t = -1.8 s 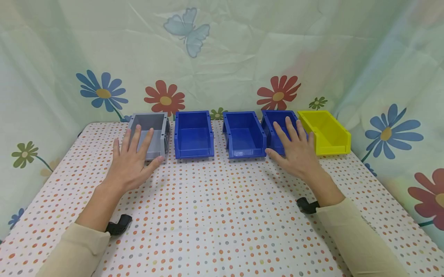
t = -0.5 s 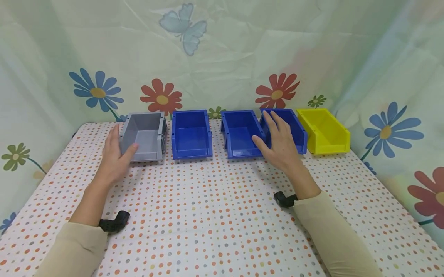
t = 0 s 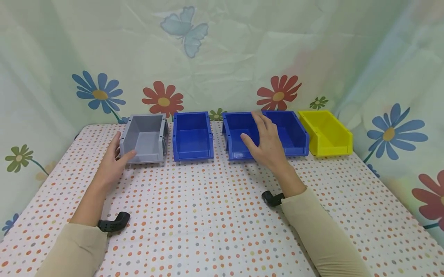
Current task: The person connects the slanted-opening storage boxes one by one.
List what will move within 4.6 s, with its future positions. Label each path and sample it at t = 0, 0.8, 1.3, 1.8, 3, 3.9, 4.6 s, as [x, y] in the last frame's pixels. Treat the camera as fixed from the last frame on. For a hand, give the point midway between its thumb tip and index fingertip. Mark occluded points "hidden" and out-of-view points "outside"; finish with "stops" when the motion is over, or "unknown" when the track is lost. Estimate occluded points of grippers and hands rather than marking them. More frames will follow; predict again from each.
blue storage bin: [193, 136] [193, 136] [193, 136] [193, 136] [192, 133] [186, 127] [183, 126]
right hand: [257, 124] [233, 124] [224, 126] [217, 132] [219, 131] [214, 128] [210, 125]

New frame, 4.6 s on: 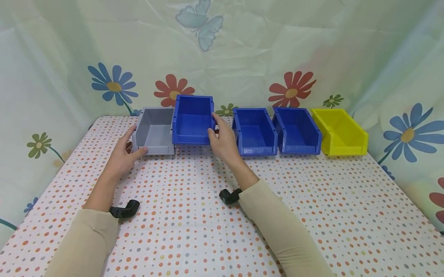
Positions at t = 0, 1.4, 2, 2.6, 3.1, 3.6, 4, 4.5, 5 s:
blue storage bin: [194, 120] [193, 120] [194, 120] [195, 121] [194, 122] [194, 125] [194, 127] stops
right hand: [221, 120] [202, 117] [182, 124] [179, 126] [180, 128] [180, 132] [181, 135] stops

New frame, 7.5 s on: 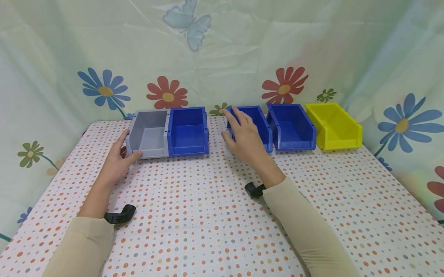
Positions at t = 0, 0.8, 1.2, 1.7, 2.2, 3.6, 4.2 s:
blue storage bin: [250, 129] [250, 129] [248, 130] [248, 130] [249, 128] [234, 119] [228, 116]
right hand: [233, 121] [261, 120] [271, 123] [272, 127] [274, 127] [262, 117] [255, 114]

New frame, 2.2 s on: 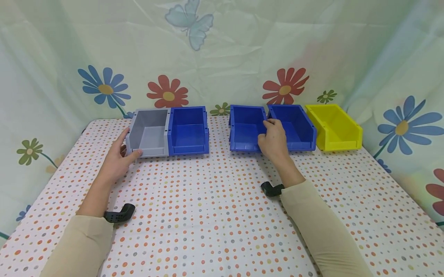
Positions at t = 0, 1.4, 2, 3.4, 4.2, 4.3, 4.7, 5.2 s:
blue storage bin: [249, 129] [235, 119] [228, 116] [227, 119] stops
right hand: [275, 127] [262, 117] [256, 115] [244, 115] [220, 121] [217, 123] [214, 126] [214, 129]

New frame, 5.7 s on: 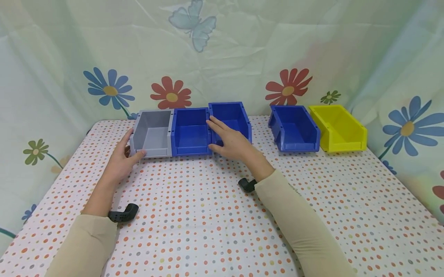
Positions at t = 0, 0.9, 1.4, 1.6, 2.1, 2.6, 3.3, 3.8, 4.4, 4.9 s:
right hand: [217, 134] [217, 138] [216, 137] [218, 132] [233, 120] [256, 115] [290, 113] [311, 115] [320, 126] [322, 128]

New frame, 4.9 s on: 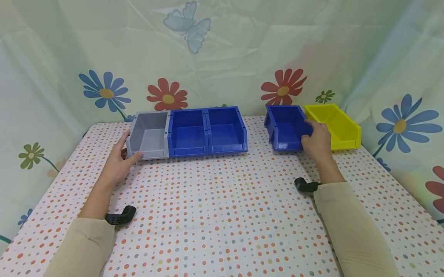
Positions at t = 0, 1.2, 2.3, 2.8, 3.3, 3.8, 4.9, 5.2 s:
blue storage bin: [289, 128] [283, 121] [266, 117] stops
right hand: [317, 127] [311, 120] [295, 117] [294, 115] [293, 113] [282, 111] [256, 123] [255, 124]

